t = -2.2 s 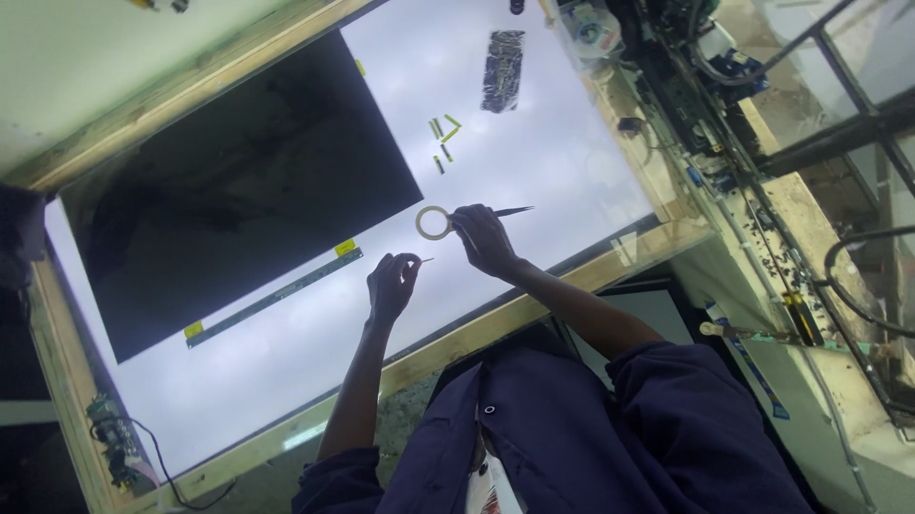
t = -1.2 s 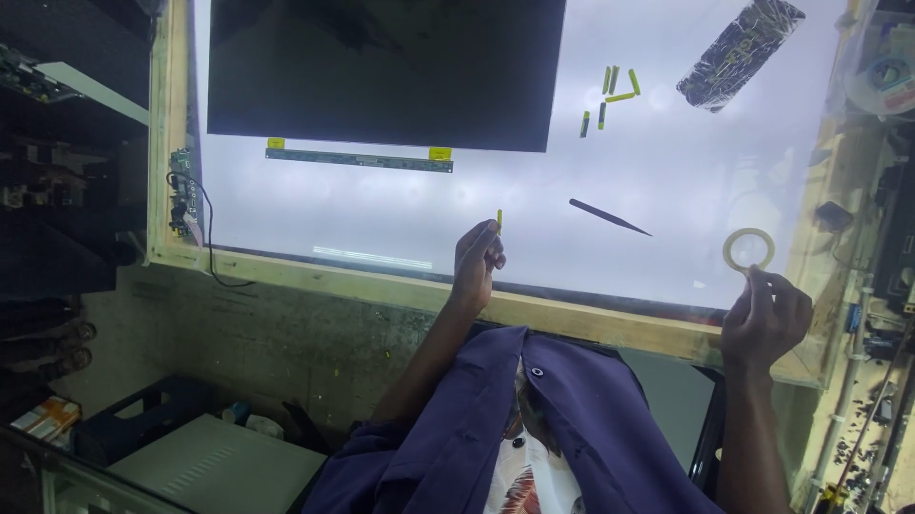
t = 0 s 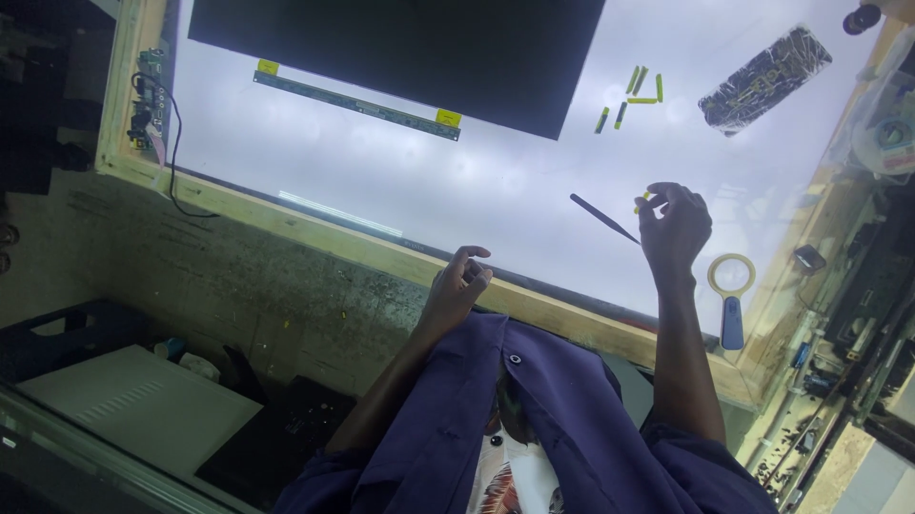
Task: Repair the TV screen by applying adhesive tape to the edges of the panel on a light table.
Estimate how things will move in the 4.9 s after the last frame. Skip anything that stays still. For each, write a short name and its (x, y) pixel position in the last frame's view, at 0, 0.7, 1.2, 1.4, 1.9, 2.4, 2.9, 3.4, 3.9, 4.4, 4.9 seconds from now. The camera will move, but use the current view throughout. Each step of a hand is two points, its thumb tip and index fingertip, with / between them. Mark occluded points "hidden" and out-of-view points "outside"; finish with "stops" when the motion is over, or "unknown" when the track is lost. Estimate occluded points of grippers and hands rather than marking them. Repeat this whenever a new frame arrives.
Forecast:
black TV screen panel: (397, 36) (397, 36) (397, 36) (397, 36) outside (372, 2) (336, 9) (353, 25) stops
left hand: (486, 275)/(486, 257) (478, 277)/(482, 266) (475, 274)/(480, 265) (477, 272)/(482, 261) (457, 274)/(460, 262) (373, 204)/(370, 192) (379, 179)/(365, 147) (362, 202)/(339, 170) (354, 203)/(339, 177) (381, 196)/(367, 170) (384, 198)/(368, 165)
right hand: (644, 201)/(649, 194) (600, 127)/(625, 85) (614, 103)/(649, 61) (616, 113)/(656, 72) (491, 136)/(510, 95) (461, 161)/(484, 124) (423, 188)/(447, 154) (415, 197)/(434, 156) (418, 195)/(443, 158) (436, 197)/(455, 156) (436, 198)/(452, 163)

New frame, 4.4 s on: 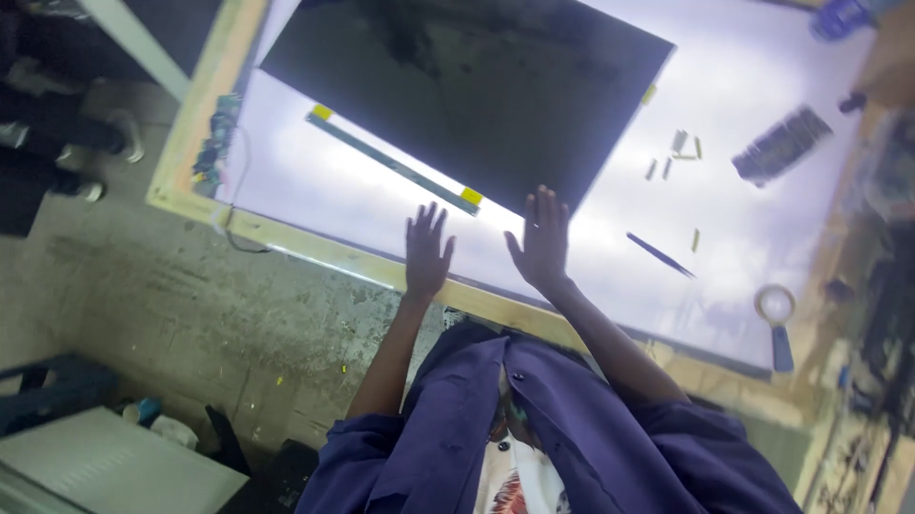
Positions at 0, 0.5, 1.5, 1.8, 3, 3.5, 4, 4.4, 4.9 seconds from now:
left hand: (454, 233)/(446, 208) (460, 234)/(447, 204) (455, 236)/(455, 209) (455, 238)/(450, 211) (461, 239)/(452, 210) (469, 235)/(466, 207) (468, 233)/(464, 203) (467, 233)/(463, 204) (465, 222)/(458, 196)
right hand: (507, 234)/(530, 197) (510, 234)/(526, 202) (503, 234)/(519, 199) (501, 229)/(515, 192) (499, 236)/(515, 206) (507, 239)/(524, 205) (506, 236)/(523, 202) (507, 235)/(522, 203) (534, 196)/(545, 165)

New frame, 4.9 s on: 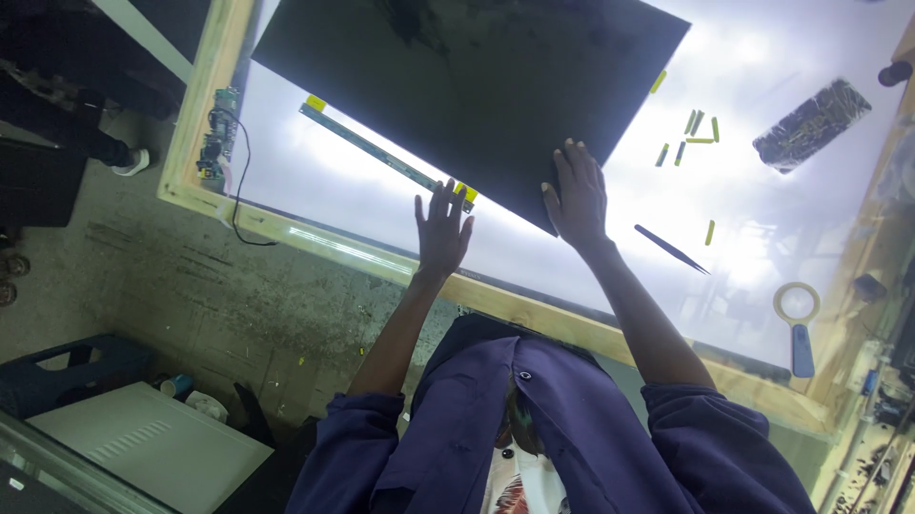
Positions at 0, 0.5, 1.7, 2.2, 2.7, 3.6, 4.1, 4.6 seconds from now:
black TV screen panel: (479, 71) (458, 80) (433, 103) (419, 114) (419, 125) (439, 182) (437, 195) (436, 206)
left hand: (473, 215)/(465, 188) (481, 176)/(464, 145) (433, 193)/(419, 160) (409, 200)/(399, 164) (397, 208)/(394, 169) (385, 197)/(391, 167) (397, 211)/(398, 175) (388, 215)/(394, 180)
right hand: (544, 186)/(556, 153) (528, 197)/(549, 161) (462, 254)/(484, 219) (426, 276)/(446, 243) (406, 288)/(427, 258) (443, 281)/(435, 257) (479, 292)/(479, 260) (475, 312)/(467, 281)

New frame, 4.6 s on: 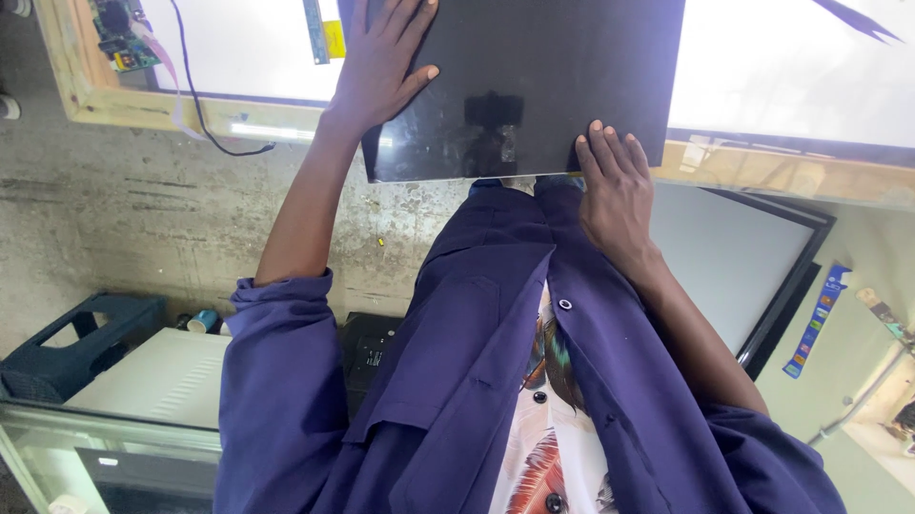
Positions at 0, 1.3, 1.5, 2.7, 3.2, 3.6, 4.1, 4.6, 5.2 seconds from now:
black TV screen panel: (522, 29) (528, 17) outside outside stops
left hand: (447, 63)/outside (446, 50)/outside (452, 52)/outside (532, 73)/(506, 30) (525, 75)/(507, 30) (528, 62)/(509, 14) (523, 68)/(506, 21) stops
right hand: (598, 182)/(579, 141) (585, 206)/(568, 169) (589, 209)/(573, 173) outside outside outside outside unknown

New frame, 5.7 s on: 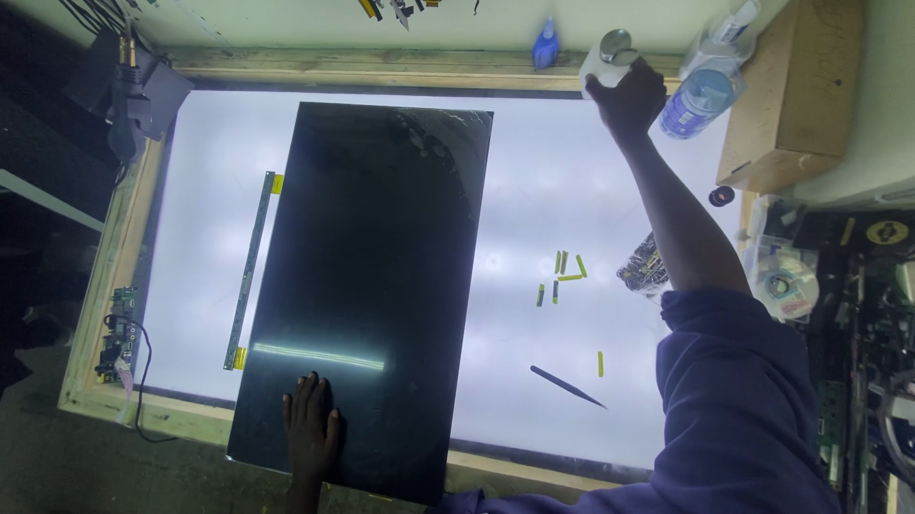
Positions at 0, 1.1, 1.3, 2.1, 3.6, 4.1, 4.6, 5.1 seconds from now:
white plastic bottle: (602, 67) outside outside outside outside outside outside outside
metal pump cap with flip lid: (616, 47) outside outside outside (734, 492) stops
left hand: (332, 410)/(324, 381) outside outside outside outside outside outside outside
right hand: (589, 74)/(616, 69) outside outside outside outside outside outside outside

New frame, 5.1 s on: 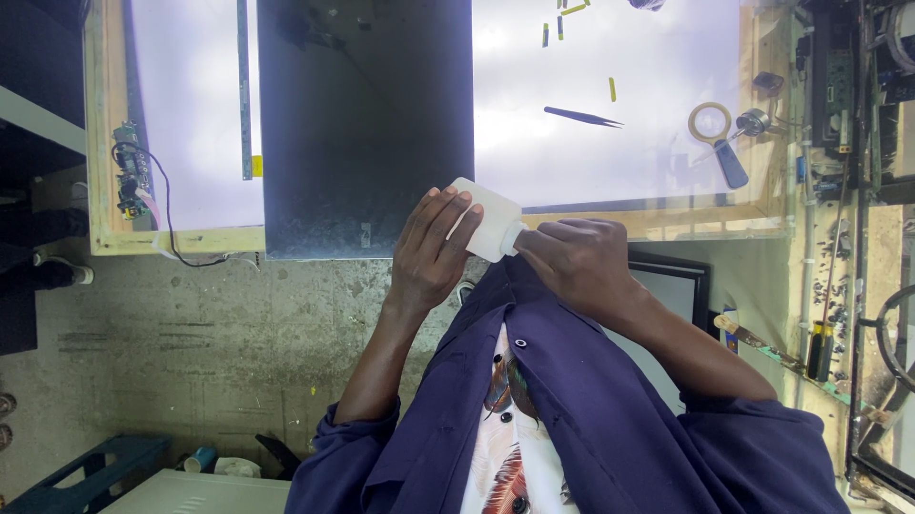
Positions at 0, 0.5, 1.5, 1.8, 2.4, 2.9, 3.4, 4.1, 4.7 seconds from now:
white plastic bottle: (483, 220) (480, 212) (501, 229) (513, 231) (539, 224) (580, 215) (608, 201) (635, 178) (644, 177)
small white cotton wad: hidden hidden (524, 234) (538, 223) (568, 223) (606, 207) (636, 184) (672, 156) (671, 158)
left hand: (473, 222)/(483, 208) (471, 218)/(476, 202) (504, 236)/(485, 211) (521, 240)/(497, 210) (555, 240)/(525, 203) (597, 238)/(568, 191) (626, 225)/(597, 175) (656, 201)/(626, 155) (662, 196)/(635, 161)
right hand: (522, 240)/(523, 242) (513, 225)/(531, 250) (527, 229)/(527, 227) (542, 225)/(542, 223) (568, 223)/(558, 216) (608, 205)/(603, 200) (636, 183)/(635, 182) (665, 159)/(675, 149) (670, 154)/(673, 151)

